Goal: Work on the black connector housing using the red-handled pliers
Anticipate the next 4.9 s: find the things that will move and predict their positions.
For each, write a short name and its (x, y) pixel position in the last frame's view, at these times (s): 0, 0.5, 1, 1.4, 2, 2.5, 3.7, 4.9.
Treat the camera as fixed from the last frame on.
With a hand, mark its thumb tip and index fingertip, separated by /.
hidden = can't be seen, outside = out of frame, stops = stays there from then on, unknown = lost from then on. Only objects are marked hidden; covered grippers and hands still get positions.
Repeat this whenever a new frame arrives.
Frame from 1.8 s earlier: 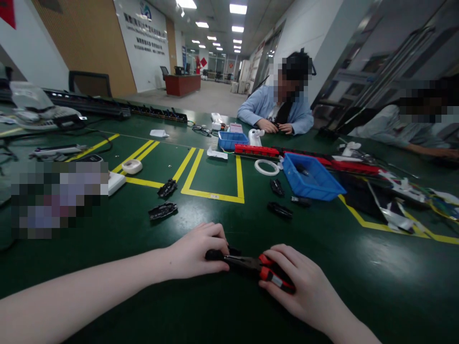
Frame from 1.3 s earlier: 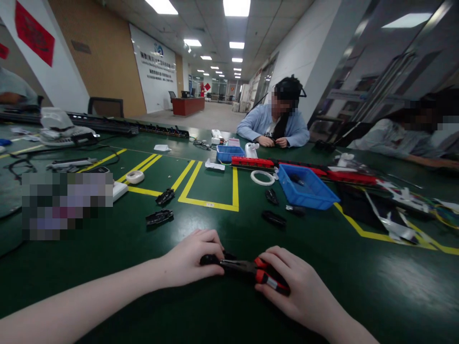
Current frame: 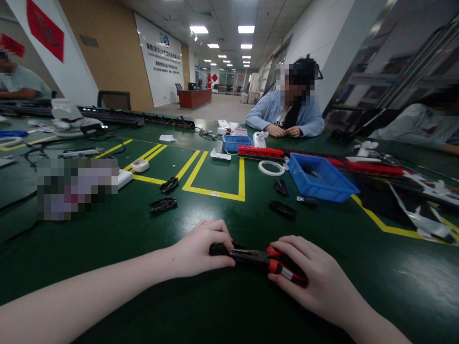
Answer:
right hand: (275, 271)/(269, 247) (273, 270)/(269, 249) (277, 270)/(271, 253) (273, 275)/(269, 254) (275, 272)/(271, 246) (273, 272)/(270, 249) (286, 261)/(268, 244) (277, 269)/(270, 245)

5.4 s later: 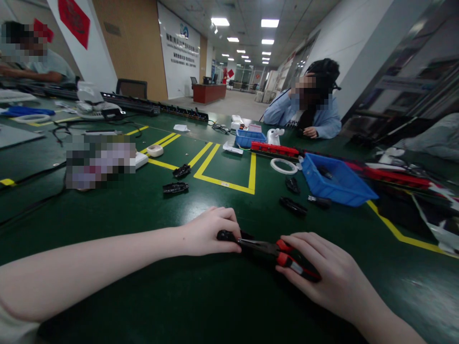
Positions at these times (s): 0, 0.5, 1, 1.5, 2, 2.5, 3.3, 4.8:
red-handled pliers: (280, 253) (279, 254) (282, 255) (286, 244) (286, 242) (279, 245) (282, 237) (280, 250)
right hand: (284, 261)/(279, 240) (282, 262)/(278, 240) (285, 263)/(281, 243) (287, 252)/(287, 228) (293, 245)/(291, 232) (289, 255)/(275, 238) (285, 248)/(289, 227) (292, 256)/(288, 237)

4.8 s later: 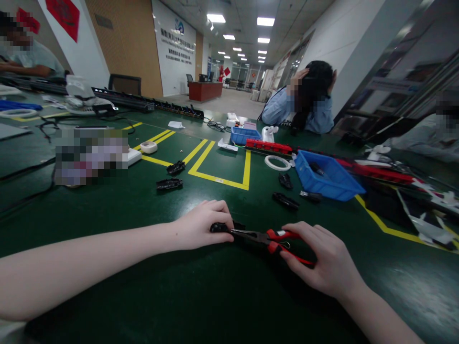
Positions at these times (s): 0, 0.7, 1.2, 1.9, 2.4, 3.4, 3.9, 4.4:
right hand: (283, 247)/(280, 230) (288, 245)/(283, 230) (289, 244)/(284, 230) (290, 245)/(282, 227) (294, 249)/(285, 226) (295, 246)/(286, 225) (295, 247)/(286, 226) (298, 249)/(288, 228)

